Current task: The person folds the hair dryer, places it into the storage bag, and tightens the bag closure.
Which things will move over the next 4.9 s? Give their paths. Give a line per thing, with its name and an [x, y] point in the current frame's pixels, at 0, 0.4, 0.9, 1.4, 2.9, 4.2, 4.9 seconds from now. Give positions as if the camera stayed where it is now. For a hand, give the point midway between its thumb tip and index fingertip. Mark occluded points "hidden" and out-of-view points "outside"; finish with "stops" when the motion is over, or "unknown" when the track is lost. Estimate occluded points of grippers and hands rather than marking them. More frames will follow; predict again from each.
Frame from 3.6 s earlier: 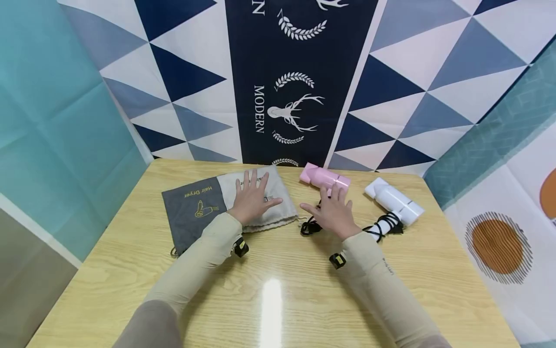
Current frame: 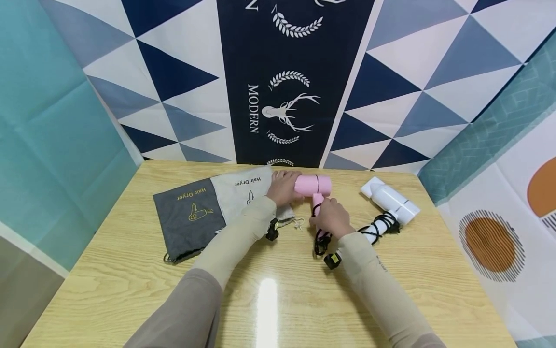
pink hair dryer with black cord: [313, 189] [311, 186] [306, 185] [300, 185] [289, 190] [288, 193] [274, 213]
left hand: [312, 185] [309, 183] [304, 183] [298, 185] [287, 193] [289, 190] [294, 191]
right hand: [326, 215] [327, 214] [325, 211] [324, 206] [312, 220] [313, 223] [308, 236]

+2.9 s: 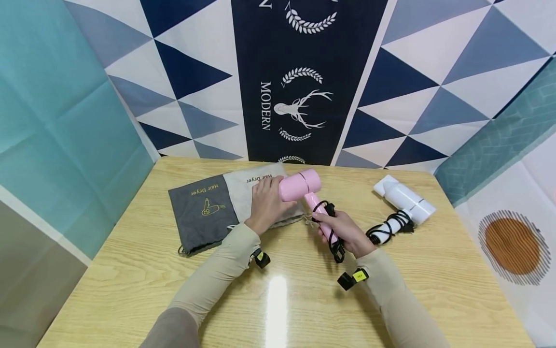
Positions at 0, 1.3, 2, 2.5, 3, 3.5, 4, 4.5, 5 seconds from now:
pink hair dryer with black cord: [301, 188] [299, 190] [285, 209] [285, 213] [288, 213] [289, 213] [299, 212] [306, 215] [304, 216]
left hand: [298, 191] [300, 187] [306, 188] [306, 192] [306, 191] [305, 188] [309, 181] stops
right hand: [323, 217] [324, 221] [319, 233] [319, 234] [320, 231] [320, 226] [326, 217] stops

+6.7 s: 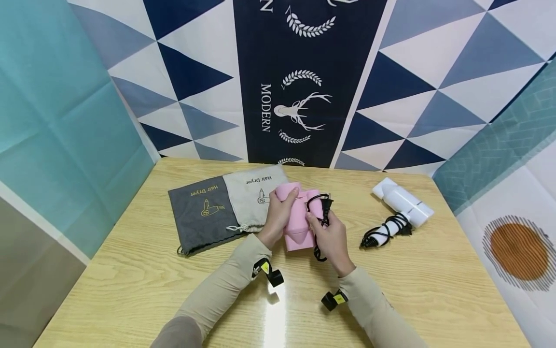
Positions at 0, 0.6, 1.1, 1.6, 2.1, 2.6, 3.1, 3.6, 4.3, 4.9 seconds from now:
pink hair dryer with black cord: [300, 217] [300, 218] [304, 216] [308, 218] [309, 220] [310, 221] [310, 223] [309, 224] [309, 224] [304, 227]
left hand: [297, 188] [298, 192] [299, 195] [296, 198] [291, 211] [285, 219] [278, 223] [277, 223] [279, 217] [284, 206]
right hand: [320, 216] [321, 217] [328, 217] [333, 217] [334, 219] [335, 220] [334, 221] [334, 223] [334, 224] [329, 226]

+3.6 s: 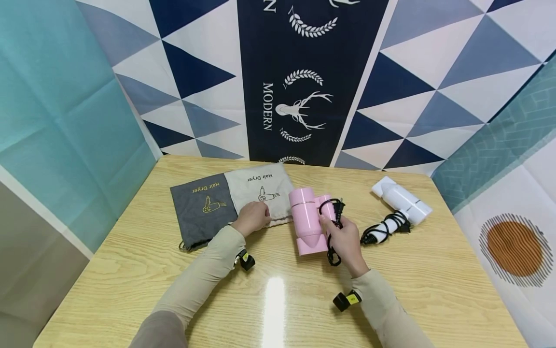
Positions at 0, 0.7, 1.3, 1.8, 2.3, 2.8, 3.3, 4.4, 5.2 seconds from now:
pink hair dryer with black cord: [309, 221] [309, 222] [304, 225] [299, 231] [296, 235] [293, 237] [293, 234] [296, 231] [295, 226]
light gray drawstring bag: [261, 195] [262, 195] [265, 196] [267, 195] [269, 197] [269, 197] [273, 200] [281, 200] [283, 201]
left hand: [278, 220] [280, 214] [284, 203] [285, 192] [294, 200] [302, 202] [313, 200] [303, 211] [308, 212]
right hand: [334, 221] [333, 222] [329, 223] [322, 228] [316, 231] [312, 231] [310, 228] [319, 229] [317, 228]

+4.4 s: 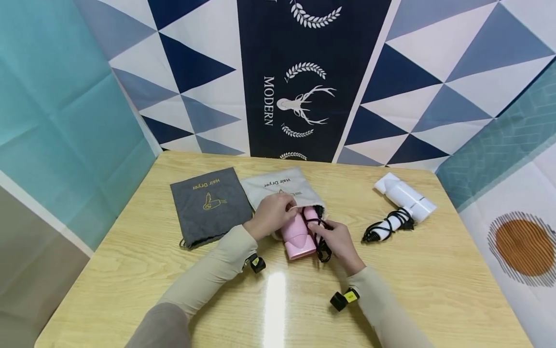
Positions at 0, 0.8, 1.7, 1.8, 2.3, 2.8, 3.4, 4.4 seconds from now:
left hand: [305, 209] [310, 209] [315, 213] [316, 215] [313, 215] [313, 215] [313, 218] [305, 217]
right hand: [321, 227] [319, 226] [315, 212] [314, 211] [305, 205] [310, 223] [317, 216] [318, 213]

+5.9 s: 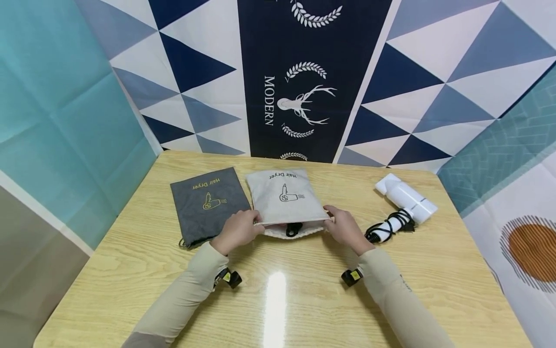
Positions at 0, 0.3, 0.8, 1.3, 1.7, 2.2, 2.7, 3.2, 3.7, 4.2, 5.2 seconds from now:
light gray drawstring bag: [286, 201] [286, 202] [285, 204] [285, 206] [284, 204] [281, 197] [283, 192] [284, 193] [285, 196] [297, 215] [306, 184]
left hand: [271, 228] [273, 228] [263, 235] [254, 240] [251, 225] [232, 210] [230, 192] [231, 179] [228, 187] [247, 197] [253, 181]
right hand: [333, 212] [332, 212] [333, 238] [343, 242] [347, 235] [365, 223] [374, 198] [369, 191] [390, 199] [402, 230] [356, 204]

